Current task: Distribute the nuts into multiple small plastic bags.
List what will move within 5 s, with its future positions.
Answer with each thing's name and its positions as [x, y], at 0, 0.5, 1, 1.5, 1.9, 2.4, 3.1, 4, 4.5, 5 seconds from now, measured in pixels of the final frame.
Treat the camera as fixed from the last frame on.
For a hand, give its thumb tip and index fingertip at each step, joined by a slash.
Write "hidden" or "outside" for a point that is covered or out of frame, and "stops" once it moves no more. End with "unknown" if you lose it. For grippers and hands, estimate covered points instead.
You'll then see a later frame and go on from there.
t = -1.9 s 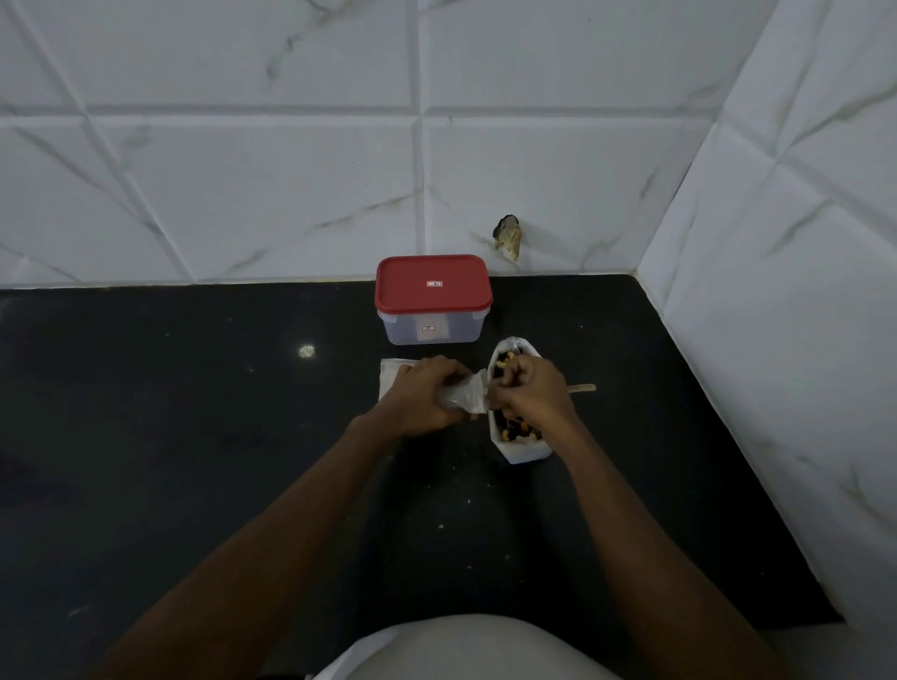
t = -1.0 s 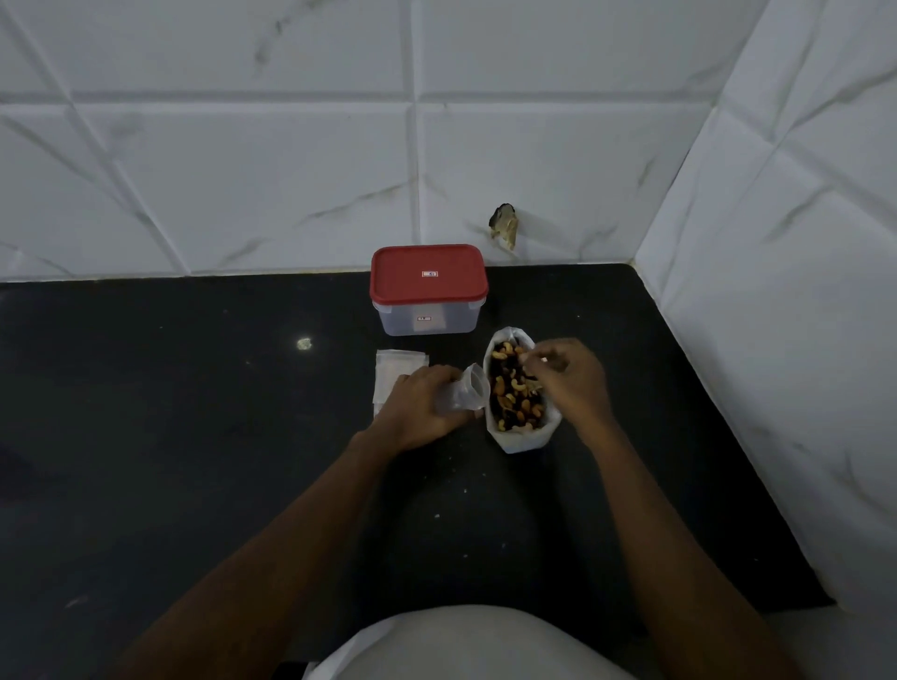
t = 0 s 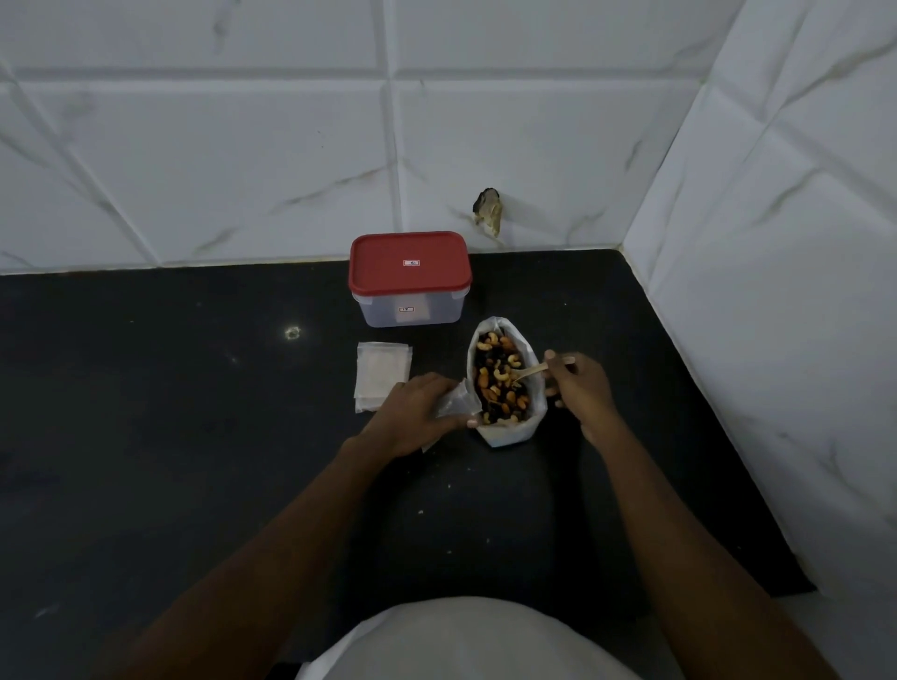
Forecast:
small clear zip bag: [455, 404] [461, 407] [455, 396] [459, 390] [463, 388] [462, 379] [457, 377] [463, 413] [468, 413] [461, 402]
small wooden spoon: [537, 369] [533, 369] [546, 365] [525, 368] [484, 370] [488, 375] [488, 372] [548, 372] [530, 379] [546, 378]
left hand: [473, 417]/[461, 384] [476, 424]/[473, 393] [473, 411]/[461, 377] [481, 404]/[469, 365] [479, 403]/[472, 369] [474, 395]/[469, 361] [471, 387]/[466, 357] [474, 432]/[473, 401] [478, 432]/[477, 401] [478, 418]/[469, 391]
right hand: [548, 353]/[543, 365] [547, 354]/[539, 369] [564, 355]/[554, 365] [542, 351]/[534, 364] [499, 363]/[491, 357] [503, 370]/[490, 363] [512, 372]/[502, 360] [561, 346]/[563, 362] [545, 362]/[537, 375] [566, 367]/[556, 376]

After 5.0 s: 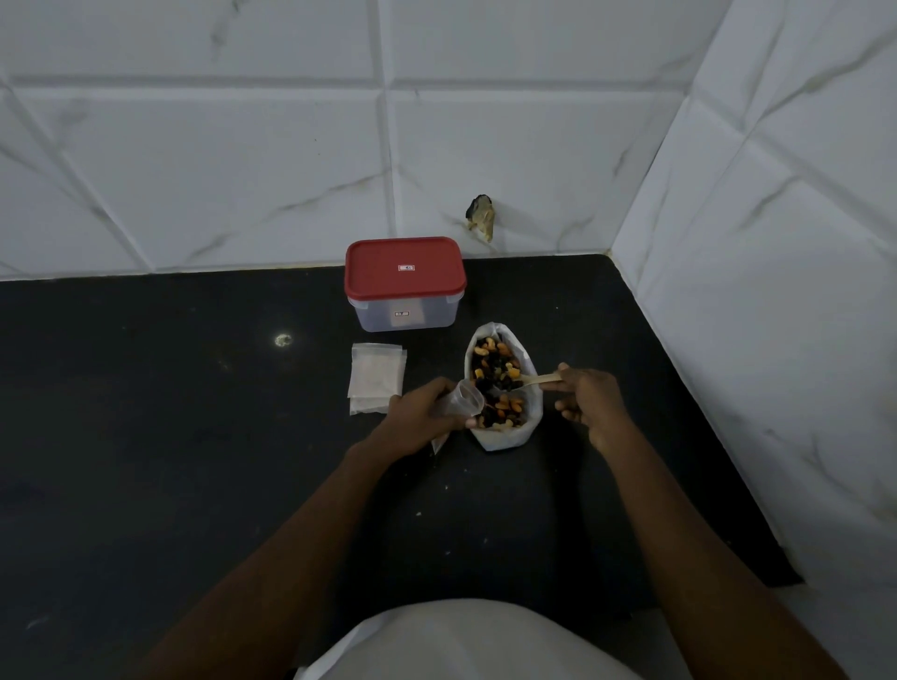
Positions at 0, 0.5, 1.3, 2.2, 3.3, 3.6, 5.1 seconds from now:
small clear zip bag: [458, 404] [460, 402] [465, 377] [457, 381] [404, 444] [402, 451] [402, 454]
small wooden spoon: [541, 379] [509, 380] [507, 358] [529, 387] stops
left hand: [475, 419]/[465, 393] [478, 416]/[471, 386] [479, 387]/[475, 358] [479, 391]/[451, 358] [400, 411]/[405, 415] [403, 420]/[405, 427] [398, 425]/[404, 428]
right hand: [560, 368]/[550, 378] [522, 361]/[519, 375] [523, 357]/[516, 358] [550, 382]/[555, 386] [418, 417]/[414, 421] [417, 423]/[413, 428] [415, 424]/[413, 428]

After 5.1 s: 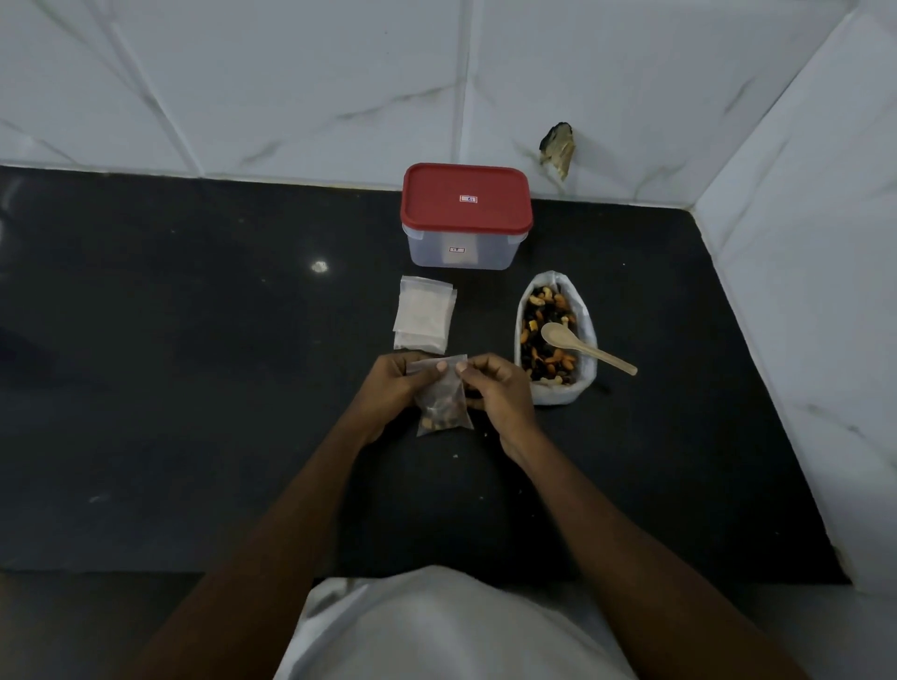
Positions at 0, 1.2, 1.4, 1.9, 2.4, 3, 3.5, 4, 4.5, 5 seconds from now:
small clear zip bag: [443, 395] [445, 393] [442, 392] [445, 394] [430, 380] [438, 382] [438, 383] [441, 385] [451, 386] [448, 379]
left hand: [442, 366]/[447, 370] [430, 367]/[437, 367] [429, 371]/[434, 367] [435, 368]/[440, 365] [420, 355]/[426, 359] [437, 346]/[439, 353] [438, 353]/[439, 358] [439, 356]/[439, 359] [430, 367]/[429, 363] [425, 353]/[426, 355]
right hand: [460, 367]/[456, 371] [456, 371]/[452, 367] [455, 369]/[452, 366] [459, 369]/[455, 371] [443, 379]/[446, 372] [457, 356]/[454, 355] [459, 353]/[452, 353] [459, 356]/[454, 356] [470, 359]/[467, 362] [463, 355]/[462, 354]

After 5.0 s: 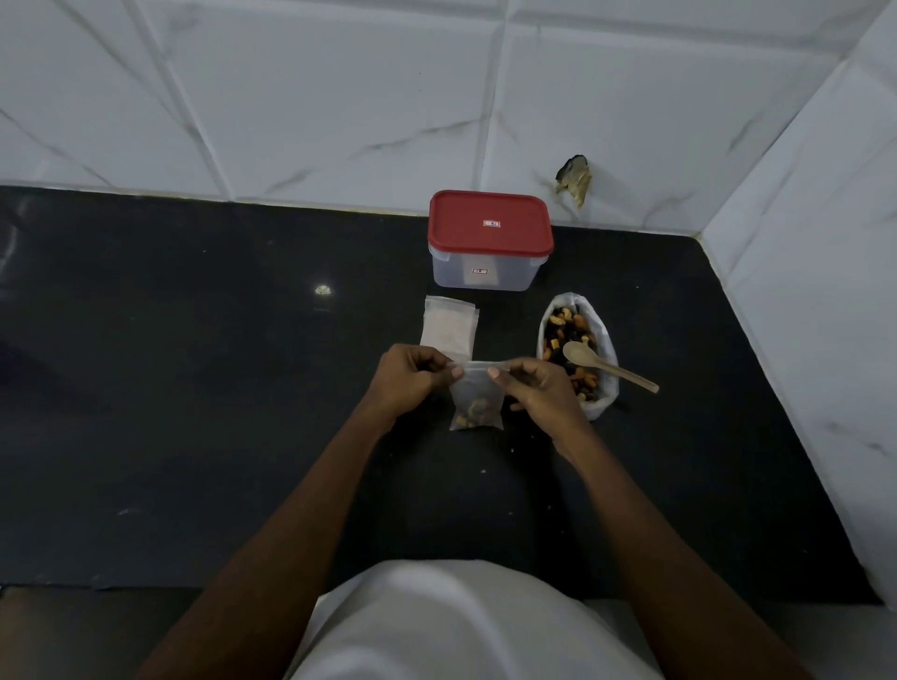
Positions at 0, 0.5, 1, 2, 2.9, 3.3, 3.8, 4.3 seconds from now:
small clear zip bag: [478, 395] [475, 398] [481, 397] [462, 390] [438, 414] stops
left hand: [456, 370]/[457, 371] [465, 369]/[465, 373] [457, 371]/[460, 373] [440, 366]/[442, 372] [432, 387]/[427, 385] [419, 330]/[409, 340] [422, 322]/[422, 322] [444, 309]/[451, 307]
right hand: [494, 371]/[492, 371] [491, 376]/[489, 374] [492, 374]/[488, 371] [473, 376]/[486, 378] [463, 388]/[469, 393] [475, 337]/[476, 338] [482, 311]/[489, 305] [505, 320]/[499, 317]

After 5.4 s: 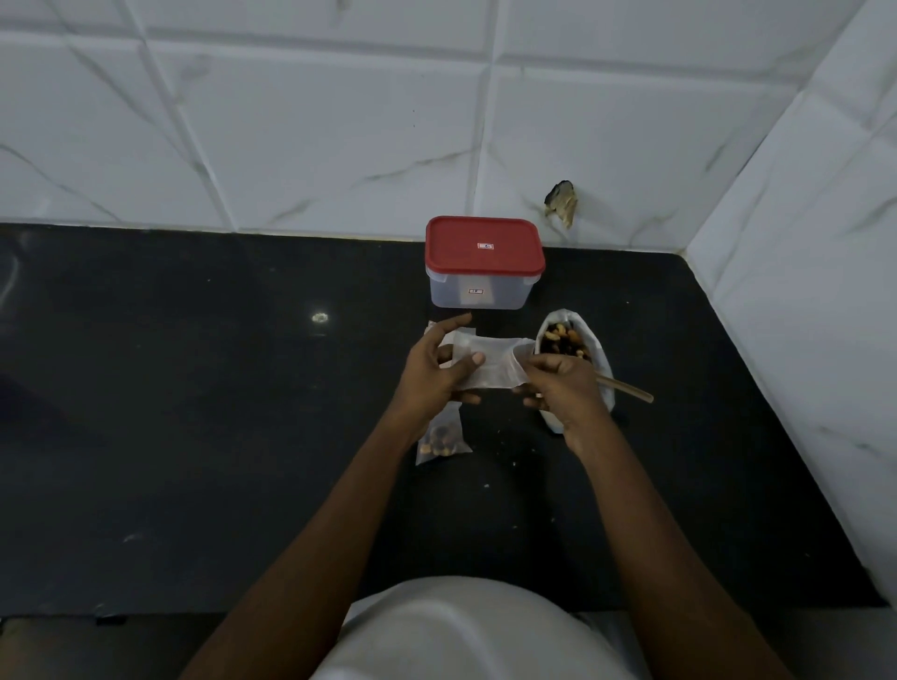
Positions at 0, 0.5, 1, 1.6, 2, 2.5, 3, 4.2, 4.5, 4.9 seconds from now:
small clear zip bag: [493, 362] [502, 367] [505, 370] [507, 373] [517, 414] [521, 426] [526, 427] [522, 425] [521, 418] [528, 391]
small wooden spoon: [608, 381] [608, 381] [608, 381] [602, 377] [610, 374] [621, 367] [623, 370] [596, 396] [608, 393] [618, 377]
left hand: [482, 354]/[469, 318] [477, 360]/[475, 331] [496, 378]/[475, 317] [524, 391]/[522, 343] [535, 430]/[536, 391] [542, 447]/[544, 407] [544, 445]/[548, 405] [553, 440]/[558, 403] [544, 431]/[543, 392] [550, 407]/[542, 367]
right hand: [516, 353]/[513, 359] [521, 381]/[510, 363] [523, 379]/[519, 370] [612, 354]/[614, 359] [619, 373]/[622, 374] [629, 351]/[631, 363] [638, 349]/[631, 359] [613, 382]/[605, 394] [627, 383]/[618, 393] [637, 370]/[628, 374]

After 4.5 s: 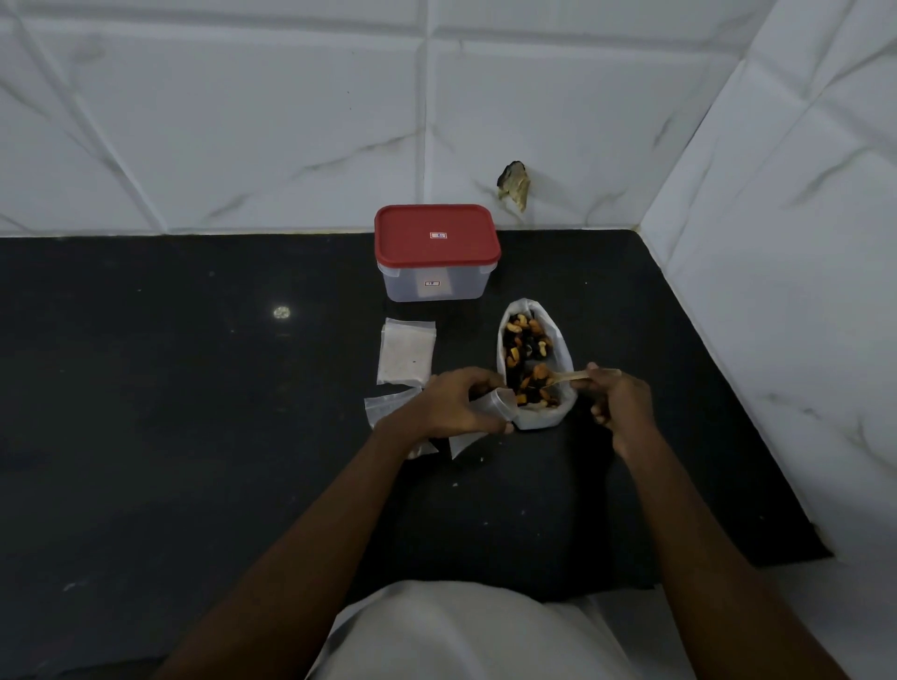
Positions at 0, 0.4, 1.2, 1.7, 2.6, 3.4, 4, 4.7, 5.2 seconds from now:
small clear zip bag: [485, 414] [490, 385] [487, 380] [489, 408] [497, 415] [500, 412] [497, 388] [494, 384] [487, 372]
small wooden spoon: [572, 376] [580, 361] [521, 367] [590, 371] [583, 374] [577, 376] [581, 370] [561, 358] [560, 377]
left hand: [508, 426]/[506, 384] [513, 400]/[503, 358] [507, 394]/[499, 356] [505, 426]/[500, 390] [518, 435]/[513, 394] [519, 430]/[518, 392] [521, 404]/[506, 367] [513, 397]/[503, 365] [508, 381]/[480, 346]
right hand: [588, 367]/[580, 378] [596, 355]/[588, 359] [530, 374]/[521, 359] [604, 354]/[601, 367] [596, 359]/[593, 368] [588, 371]/[580, 381] [599, 364]/[586, 371] [578, 365]/[575, 353] [578, 372]/[597, 368]

